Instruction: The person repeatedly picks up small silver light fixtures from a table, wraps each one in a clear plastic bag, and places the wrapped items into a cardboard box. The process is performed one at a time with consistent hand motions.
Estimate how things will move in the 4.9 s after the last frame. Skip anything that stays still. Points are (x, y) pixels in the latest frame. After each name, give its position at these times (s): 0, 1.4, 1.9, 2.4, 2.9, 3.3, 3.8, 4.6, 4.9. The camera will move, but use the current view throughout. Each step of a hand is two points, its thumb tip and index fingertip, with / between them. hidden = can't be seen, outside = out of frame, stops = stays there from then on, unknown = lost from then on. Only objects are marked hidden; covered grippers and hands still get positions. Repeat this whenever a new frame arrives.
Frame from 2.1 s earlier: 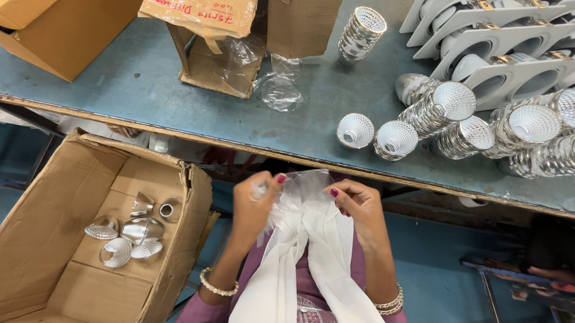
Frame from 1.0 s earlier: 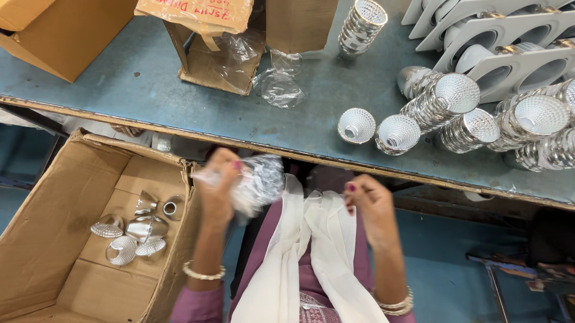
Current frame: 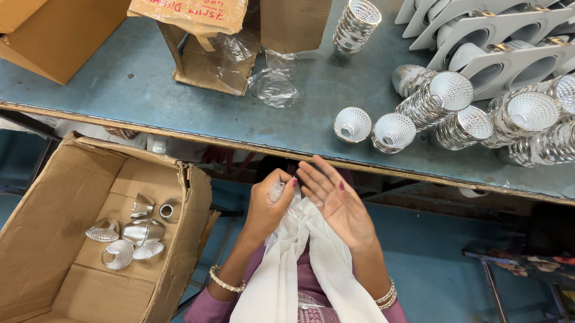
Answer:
silver reflector cup: (352, 124) (350, 127) (333, 128) (315, 165) (313, 184) stops
crumpled clear plastic wrap: (286, 205) (280, 205) (311, 166) (292, 195) (291, 213) (294, 217) stops
clear round diffuser disc: (315, 186) (349, 126) (334, 126) (325, 164) (325, 184) stops
left hand: (294, 182)/(292, 188) (283, 177)/(282, 185) (317, 131)/(321, 124) (308, 172)/(317, 147) (306, 192)/(314, 172) (308, 199)/(316, 170) (313, 206)/(317, 167) (317, 206)/(320, 167) (318, 205)/(320, 167)
right hand: (341, 187)/(317, 161) (348, 145)/(345, 111) (327, 145)/(328, 108) (322, 191)/(323, 137) (313, 215)/(324, 157) (313, 218)/(325, 159) stops

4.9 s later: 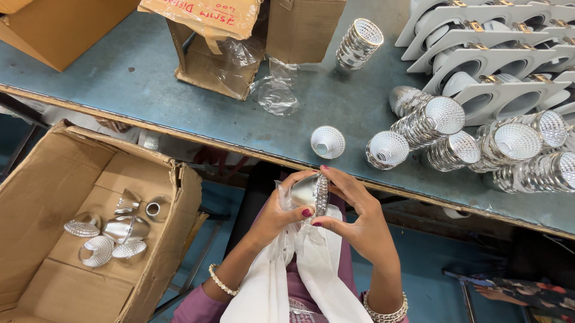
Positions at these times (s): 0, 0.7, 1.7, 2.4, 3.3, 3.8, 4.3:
silver reflector cup: (311, 195) (310, 194) (312, 199) (320, 237) (316, 214) (306, 204) (304, 201)
crumpled clear plastic wrap: (287, 226) (288, 228) (280, 242) (273, 237) (278, 226) stops
left hand: (312, 212)/(315, 175) (313, 213)/(316, 176) (309, 203)/(306, 196) (308, 230)/(311, 221) (310, 233)/(310, 188) (293, 194)/(299, 185) (291, 191)/(296, 185)
right hand: (311, 226)/(323, 169) (312, 227)/(324, 171) (313, 218)/(314, 183) (344, 250)/(317, 218) (314, 241)/(313, 196) (294, 221)/(300, 187) (297, 215)/(303, 189)

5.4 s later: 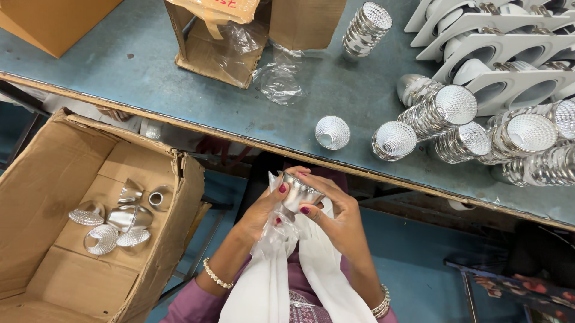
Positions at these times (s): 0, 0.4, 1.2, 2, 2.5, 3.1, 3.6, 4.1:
silver reflector cup: (299, 195) (305, 198) (252, 213) (255, 215) (97, 219) (58, 271) stops
crumpled clear plastic wrap: (278, 227) (285, 227) (239, 223) (247, 223) (139, 226) (153, 210) (247, 179) (265, 190)
left hand: (284, 184)/(305, 171) (290, 190)/(303, 176) (251, 209)/(250, 201) (263, 206)/(258, 197) (149, 205)/(122, 198) (136, 185)/(140, 177) (259, 167)/(273, 156) (235, 169)/(270, 165)
right hand: (299, 210)/(301, 177) (304, 210)/(307, 184) (258, 215)/(250, 202) (274, 201)/(266, 197) (260, 192)/(248, 193) (250, 204)/(245, 188) (226, 217)/(224, 192) (239, 193)/(247, 190)

